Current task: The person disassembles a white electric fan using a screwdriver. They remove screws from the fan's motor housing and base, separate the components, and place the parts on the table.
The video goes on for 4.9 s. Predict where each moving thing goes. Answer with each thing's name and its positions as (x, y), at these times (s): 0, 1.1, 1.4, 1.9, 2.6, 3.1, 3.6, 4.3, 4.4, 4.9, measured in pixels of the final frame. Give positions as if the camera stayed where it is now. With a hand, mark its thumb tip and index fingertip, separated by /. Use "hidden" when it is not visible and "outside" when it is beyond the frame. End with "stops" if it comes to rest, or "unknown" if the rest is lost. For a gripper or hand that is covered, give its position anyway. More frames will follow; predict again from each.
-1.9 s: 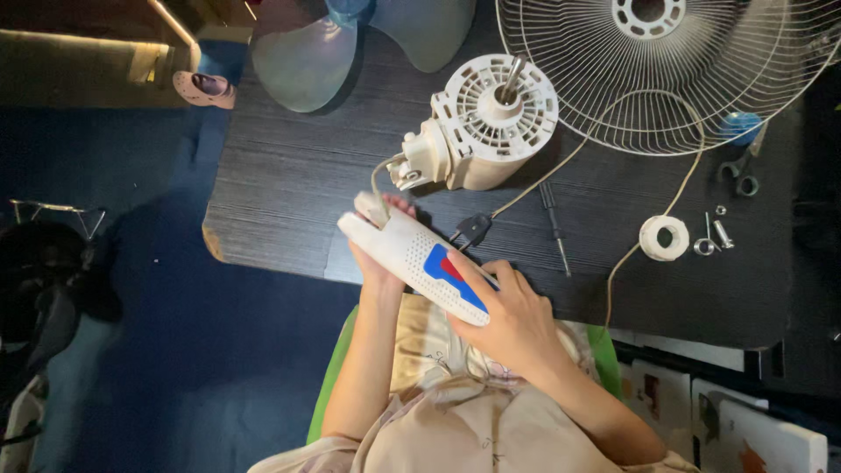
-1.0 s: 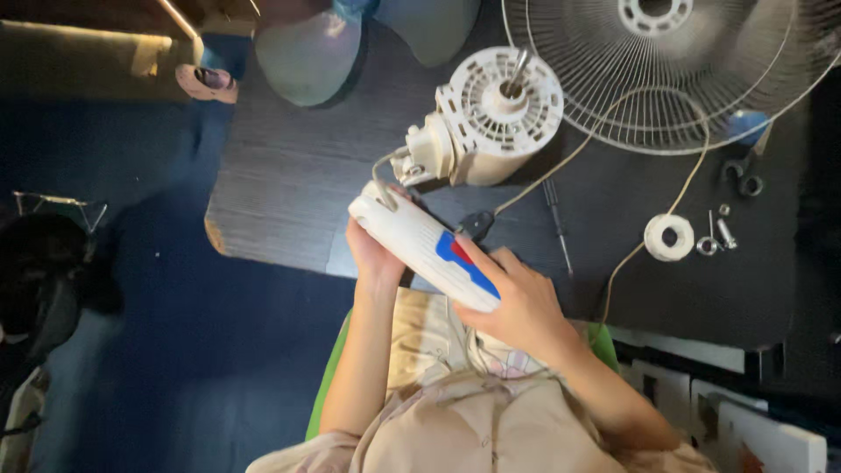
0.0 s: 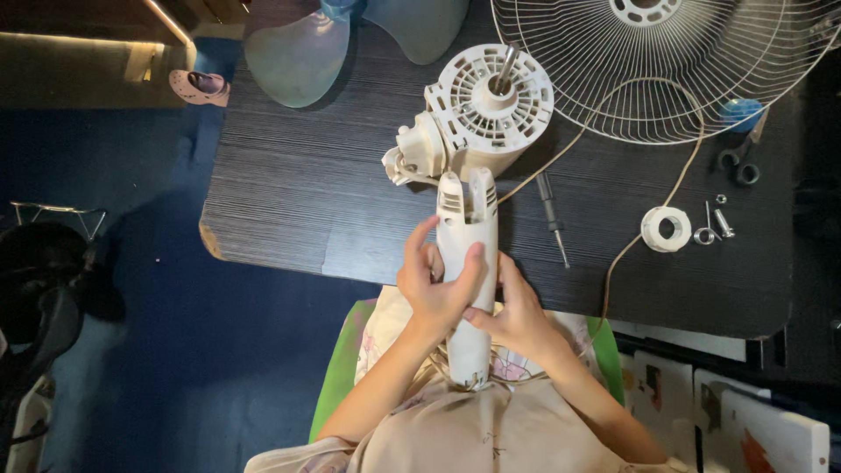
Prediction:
white fan column with blue control panel: (468, 276) (457, 260) (451, 263) (454, 268) (458, 271) (453, 273) (449, 224) (442, 224) (443, 226) (446, 235)
black-handled screwdriver: (552, 215) (552, 215) (552, 215) (552, 215) (552, 215) (550, 220) (589, 269) (540, 316) (540, 321) (524, 312)
small silver screw: hidden (468, 302) (571, 260) (707, 205) (701, 209) stops
left hand: (474, 246)/(432, 218) (463, 258)/(501, 237) (481, 268)/(498, 248) (470, 238)/(383, 212) (467, 251)/(424, 210) (451, 248)/(445, 224) (432, 173)/(432, 159) (413, 176)/(411, 160) (419, 183)/(412, 161) (429, 192)/(412, 169)
right hand: (458, 310)/(483, 240) (479, 327)/(473, 301) (590, 266)/(589, 270) (706, 208)/(715, 205) (582, 238)/(593, 223) (541, 209)/(549, 198) (584, 275)/(616, 248) (528, 316)/(563, 305) (527, 316)/(562, 311) (506, 305)/(540, 302)

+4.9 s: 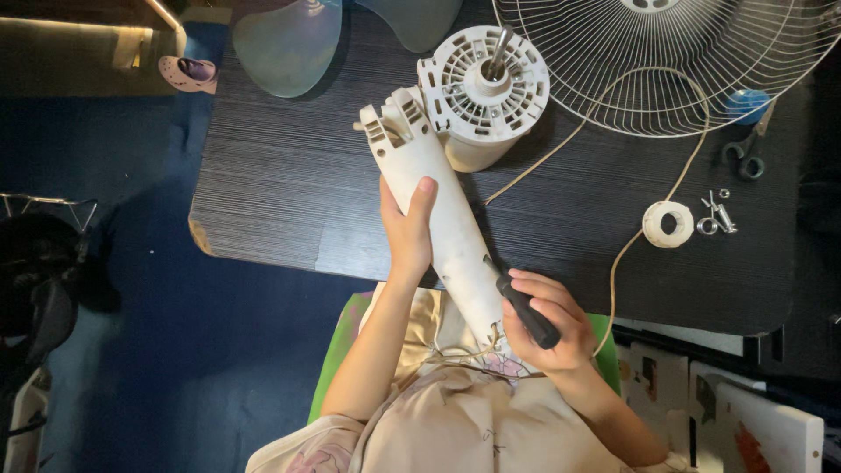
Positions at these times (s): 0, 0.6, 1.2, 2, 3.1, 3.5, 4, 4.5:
black-handled screwdriver: (522, 305) (515, 285) (505, 282) (508, 286) (516, 288) (522, 287) (527, 289) (527, 292)
left hand: (426, 182)/(409, 159) (433, 188)/(364, 153) (443, 188)/(366, 144) (441, 189)/(364, 148) stops
right hand: (503, 298)/(538, 296) (496, 283)/(522, 286) (514, 308)/(530, 298) (516, 318)/(522, 313) (516, 332)/(532, 312) (528, 326)/(542, 314) (545, 325)/(558, 305) (523, 335)/(558, 316)

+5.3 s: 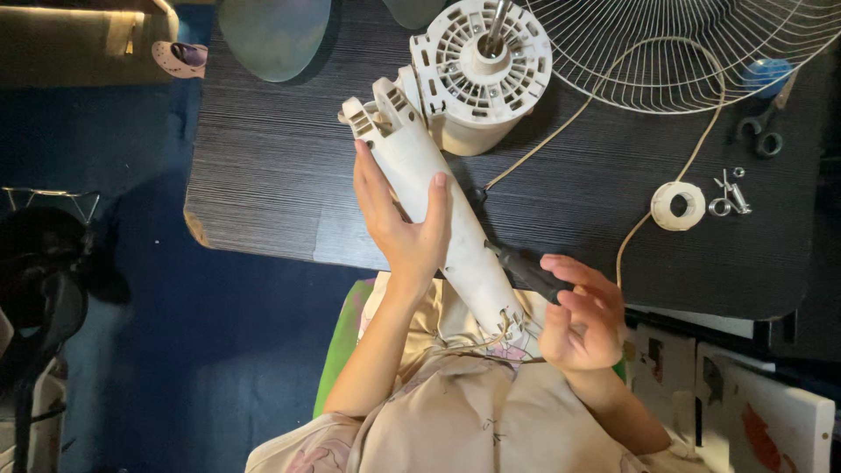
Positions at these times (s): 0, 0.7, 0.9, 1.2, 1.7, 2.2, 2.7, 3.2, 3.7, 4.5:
black-handled screwdriver: (531, 275) (559, 303) (514, 314) (497, 309) (495, 299) (480, 302) (493, 304) (485, 297) (482, 293) (488, 291)
left hand: (440, 178)/(358, 142) (440, 176)/(358, 143) (442, 175)/(357, 146) (443, 174)/(356, 144) (440, 175)/(355, 144) (440, 176)/(355, 148) (442, 179)/(432, 148) (445, 178)/(446, 155) (441, 176)/(443, 154) (435, 177)/(385, 151)
right hand: (546, 302)/(565, 287) (584, 324)/(616, 323) (534, 337)/(566, 335) (506, 328)/(534, 328) (516, 312)/(532, 306) (475, 337)/(497, 318) (489, 341)/(493, 328) (505, 327)/(506, 322) (508, 338)/(498, 332) (521, 321)/(519, 319)

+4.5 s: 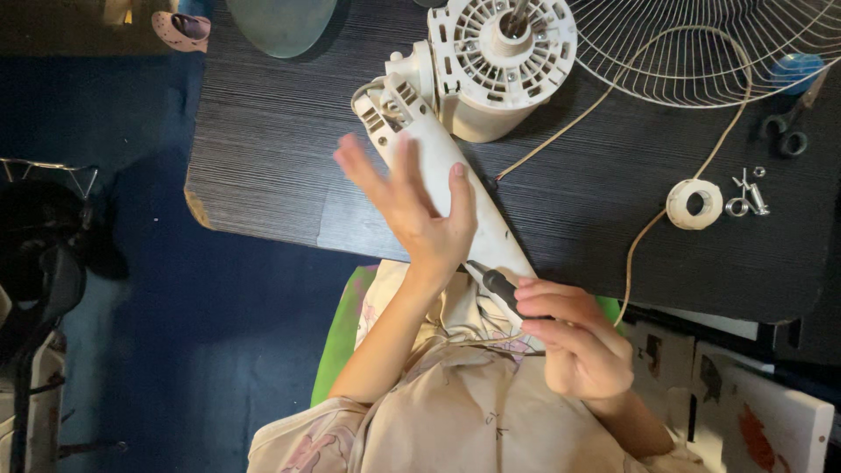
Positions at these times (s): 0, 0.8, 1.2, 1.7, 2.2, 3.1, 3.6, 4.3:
white fan column with blue control panel: (463, 210) (460, 210) (460, 211) (461, 211) (464, 211) (464, 214) (459, 214) (468, 246)
black-handled screwdriver: (503, 289) (508, 294) (513, 291) (511, 290) (509, 299) (568, 193) (556, 186) (556, 186)
left hand: (454, 168)/(404, 139) (452, 166)/(403, 135) (454, 166)/(412, 138) (455, 167)/(415, 140) (456, 167)/(417, 140) (448, 170)/(371, 155) (447, 169)/(371, 152) (432, 224)/(468, 251)
right hand: (535, 321)/(535, 320) (526, 327)/(532, 321) (513, 323)/(540, 308) (539, 318)/(543, 307) (498, 338)/(532, 323) (596, 186)/(619, 180) (464, 272)/(493, 202) (511, 228)/(439, 258)

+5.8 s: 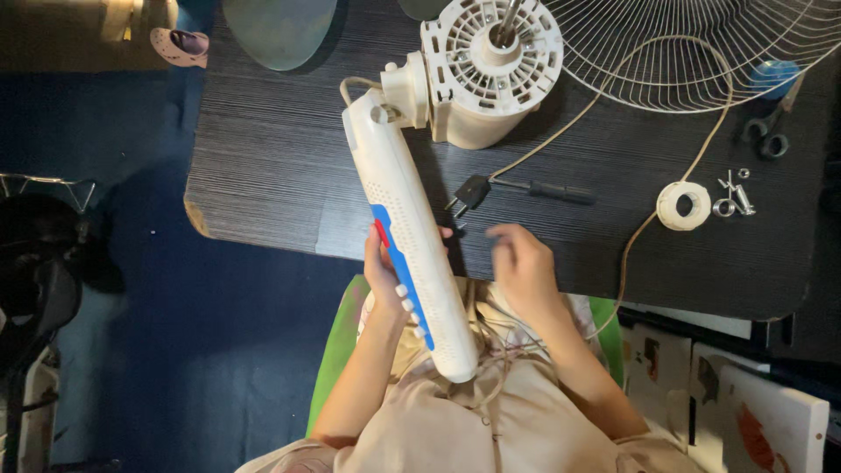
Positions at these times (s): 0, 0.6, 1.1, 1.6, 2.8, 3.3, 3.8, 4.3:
white fan column with blue control panel: (410, 236) (420, 229) (425, 234) (423, 238) (434, 241) stops
left hand: (368, 228)/(430, 222) (393, 229)/(415, 208) (413, 236)/(424, 215) (404, 238)/(418, 220) (402, 230)/(420, 208) (404, 227)/(411, 192) stops
right hand: (497, 240)/(488, 226) (490, 241)/(493, 239) (740, 191)/(746, 186) (789, 193)/(774, 169) (779, 173)/(795, 147) (710, 179)/(701, 166) (699, 183)/(705, 176) (732, 173)/(735, 174)

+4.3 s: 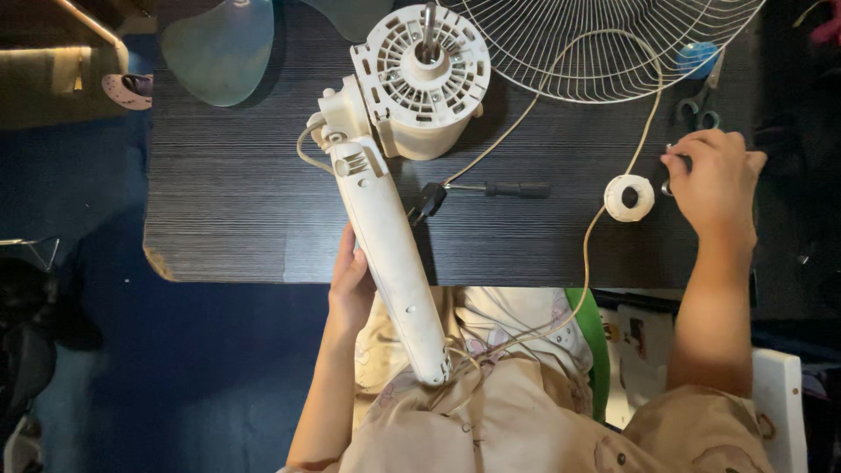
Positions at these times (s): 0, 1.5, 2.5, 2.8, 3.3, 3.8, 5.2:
white fan column with blue control panel: (390, 260) (297, 179) (224, 164) (211, 198) (187, 208) stops
black-handled screwdriver: (499, 189) (497, 191) (541, 194) (598, 190) (623, 188) (640, 182) (573, 198)
white plastic ring nut: (628, 197) (628, 197) (628, 197) (577, 198) (602, 189) (616, 178) (576, 75)
white fan motor housing: (418, 81) (418, 81) (418, 81) (418, 81) (418, 81) (419, 73) (442, 204)
left hand: (358, 251)/(367, 213) (269, 162)/(324, 139) (244, 198)/(238, 136) (270, 211)/(264, 156) (375, 168)/(251, 62) (463, 114)/outside (451, 275)/(465, 134)
right hand: (670, 158)/(673, 159) (481, 201)/(476, 179) (539, 200)/(538, 181) (562, 196)/(593, 175) (586, 199)/(618, 176) (608, 186)/(629, 163) (566, 212)/(560, 187)

